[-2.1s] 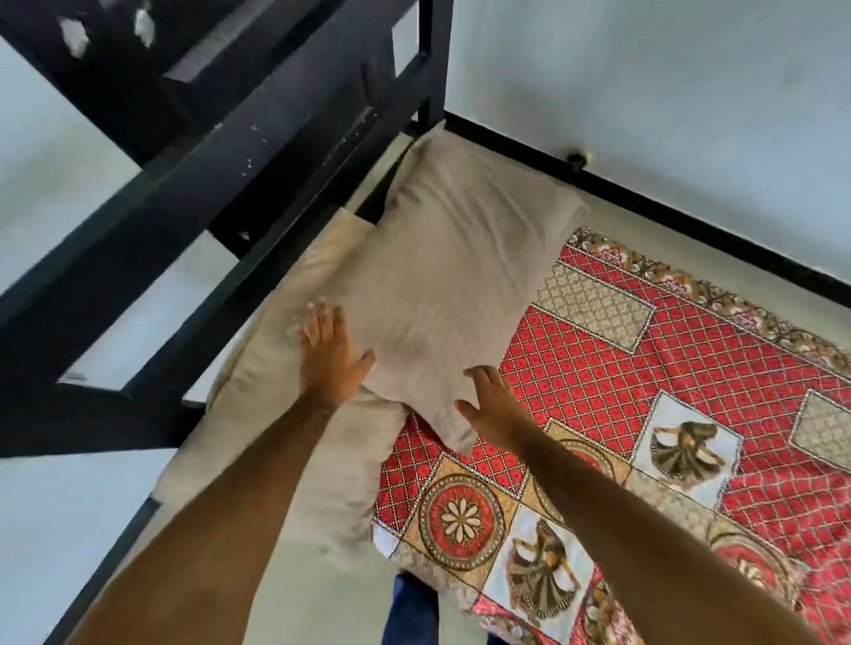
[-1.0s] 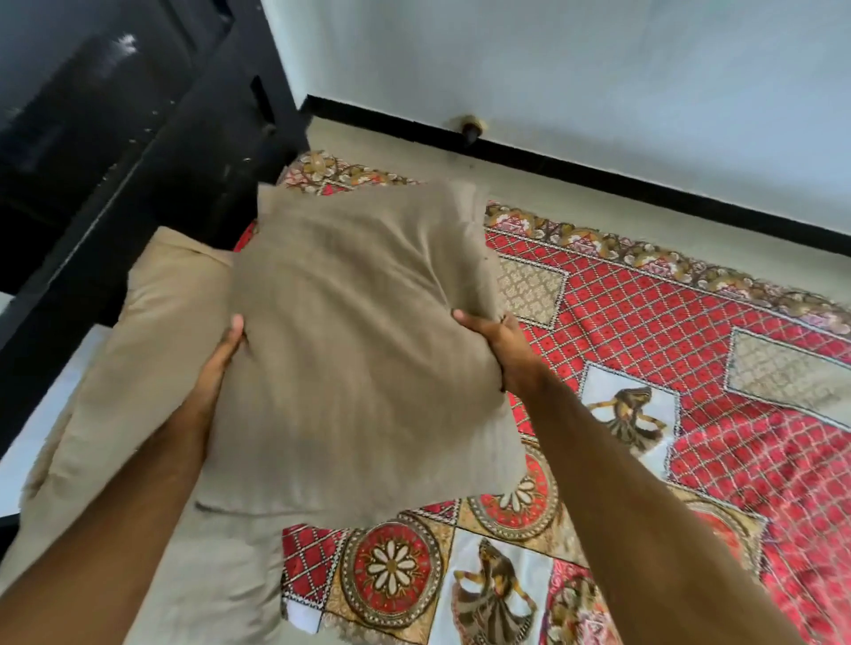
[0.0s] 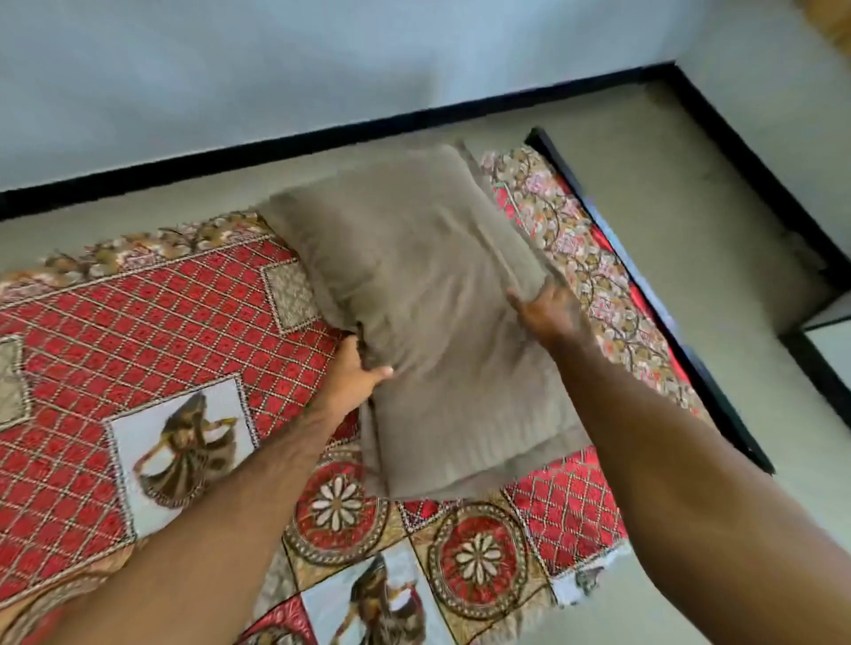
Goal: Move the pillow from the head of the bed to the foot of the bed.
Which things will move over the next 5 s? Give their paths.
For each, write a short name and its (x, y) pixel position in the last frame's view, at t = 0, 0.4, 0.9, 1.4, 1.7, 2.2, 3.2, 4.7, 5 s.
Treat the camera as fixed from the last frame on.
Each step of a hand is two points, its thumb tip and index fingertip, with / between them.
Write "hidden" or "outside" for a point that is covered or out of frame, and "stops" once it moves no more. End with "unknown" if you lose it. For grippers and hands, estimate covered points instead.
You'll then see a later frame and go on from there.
beige pillow: hidden hidden hidden outside hidden outside (630, 499) hidden hidden
left hand: (388, 386)/(375, 352) (245, 493)/(242, 482) outside outside outside outside (530, 500)/(518, 431) outside outside
right hand: (496, 307)/(526, 294) (353, 433)/(370, 403) outside outside outside outside/(109, 625) (589, 525)/(622, 494) outside outside

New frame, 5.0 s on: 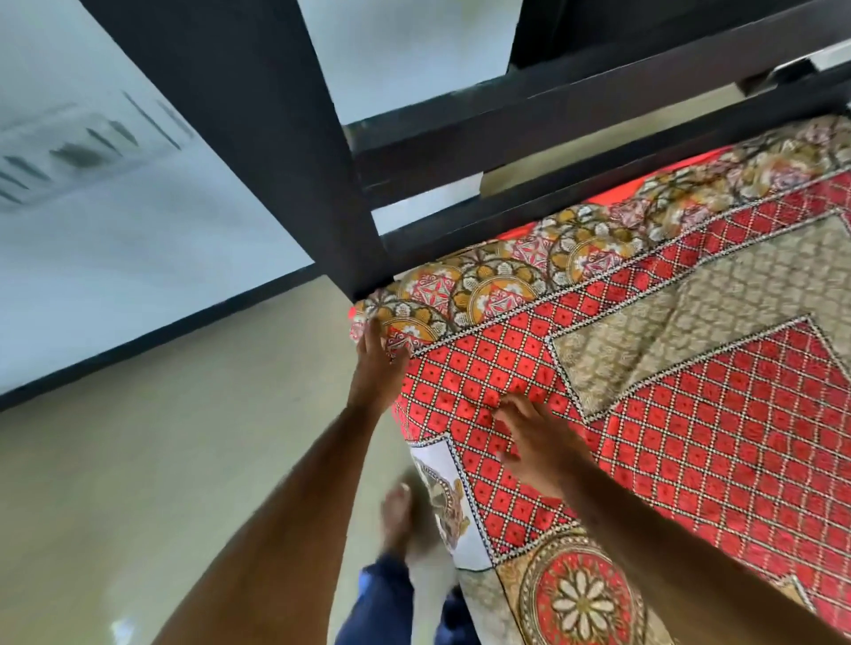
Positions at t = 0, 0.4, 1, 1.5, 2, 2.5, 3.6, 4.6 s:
red patterned bed sheet: (685, 399) (642, 401) (627, 384) (755, 452) (850, 517) outside outside outside
left hand: (412, 334)/(385, 314) (376, 324)/(366, 309) (365, 309)/(367, 313) (465, 302)/(460, 309) (586, 340)/(603, 287) (735, 357)/(715, 357) outside (617, 434)/(629, 337)
right hand: (491, 441)/(495, 410) (437, 354)/(440, 315) (392, 310)/(392, 337) (500, 357)/(489, 364) (546, 383)/(549, 376) (720, 287)/(711, 292) outside (642, 568)/(647, 540)

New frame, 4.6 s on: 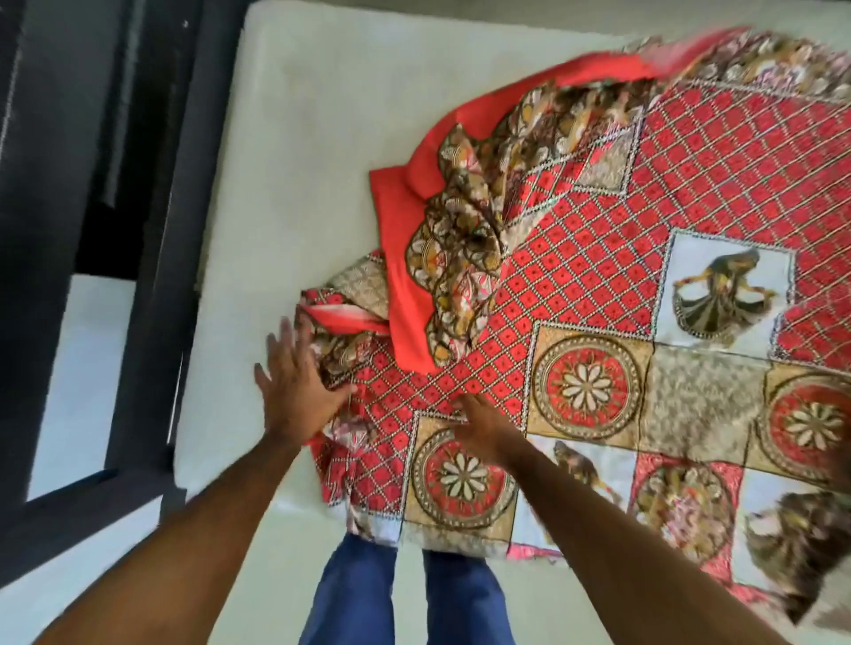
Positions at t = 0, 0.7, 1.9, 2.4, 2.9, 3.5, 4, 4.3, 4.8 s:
red patterned bed sheet: (625, 319) (669, 411) outside (751, 329) outside outside stops
left hand: (356, 389)/(293, 334) (452, 550)/(468, 513) outside (660, 388)/(569, 398) outside outside outside outside outside
right hand: (451, 433)/(454, 404) (462, 542)/(456, 536) outside outside outside outside outside outside outside

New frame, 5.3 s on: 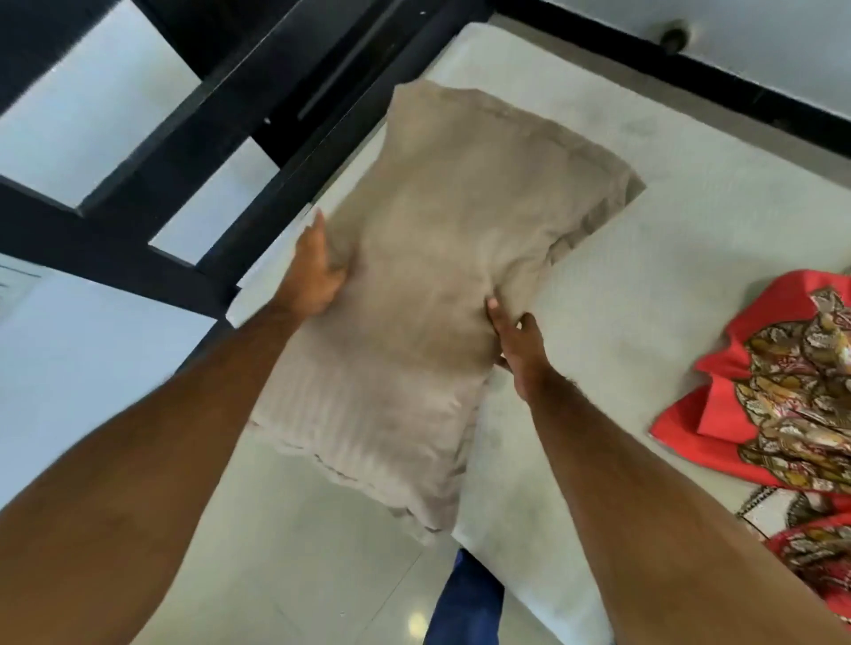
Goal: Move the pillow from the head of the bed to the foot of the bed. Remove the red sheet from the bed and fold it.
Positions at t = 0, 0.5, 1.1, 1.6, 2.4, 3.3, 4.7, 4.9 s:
grey-brown pillow: outside outside outside outside (776, 325) (479, 281) (479, 281) hidden
beige pillow: (419, 293) (445, 270) (445, 270) (445, 270) (445, 270) (445, 270) (445, 270) hidden
left hand: (358, 266)/(329, 223) (567, 402)/(588, 379) outside outside outside (710, 487)/(689, 451) outside outside
right hand: (486, 297)/(496, 309) (643, 404)/(633, 393) outside outside outside (811, 494)/(831, 463) outside outside

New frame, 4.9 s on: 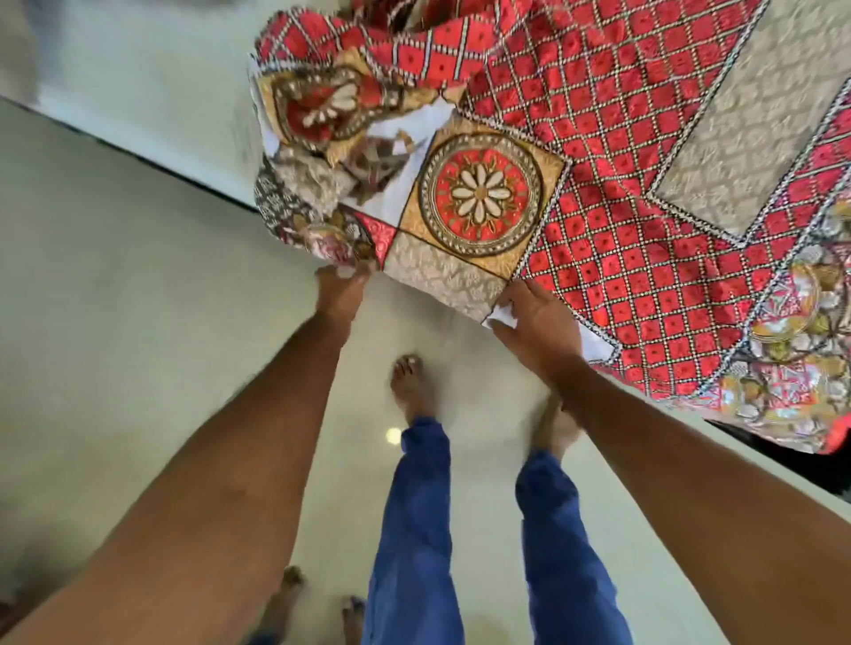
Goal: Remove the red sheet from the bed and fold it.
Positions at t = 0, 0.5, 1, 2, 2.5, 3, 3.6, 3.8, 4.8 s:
red patterned bed sheet: (572, 160) (590, 170) (617, 169) (727, 140) outside (821, 12) outside outside outside
left hand: (383, 266)/(369, 276) (428, 275)/(432, 274) (587, 359)/(578, 333) (729, 374)/(653, 371) outside outside outside outside outside
right hand: (493, 324)/(507, 306) (509, 314)/(522, 314) (639, 343)/(631, 312) outside outside outside outside outside outside

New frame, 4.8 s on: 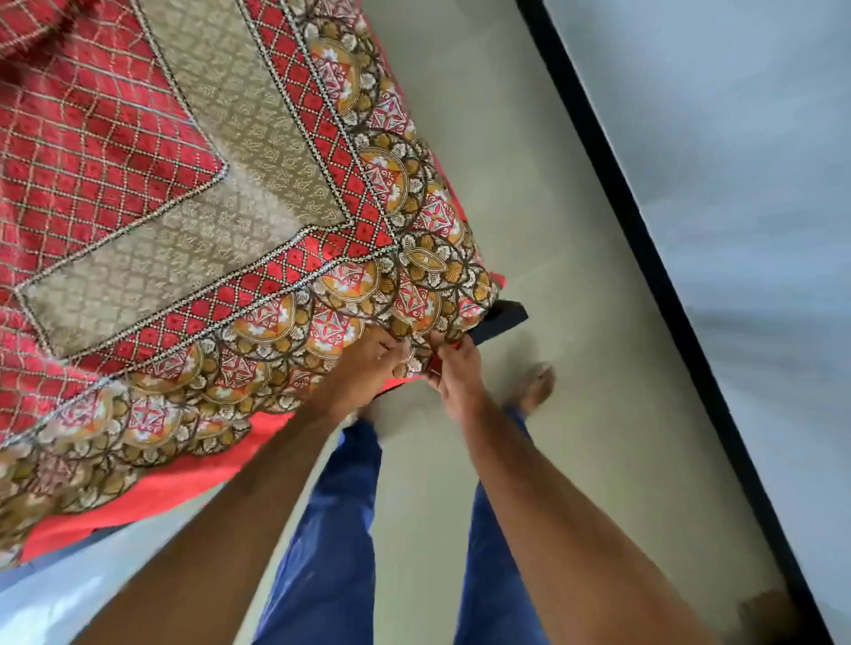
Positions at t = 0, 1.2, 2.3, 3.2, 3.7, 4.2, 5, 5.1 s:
red patterned bed sheet: (186, 226) (146, 195) (95, 8) outside outside hidden hidden hidden
left hand: (411, 342)/(403, 353) (387, 237)/(348, 251) (447, 79)/(418, 76) outside (600, 85)/outside outside unknown
right hand: (428, 335)/(432, 329) (446, 275)/(431, 276) outside outside outside unknown

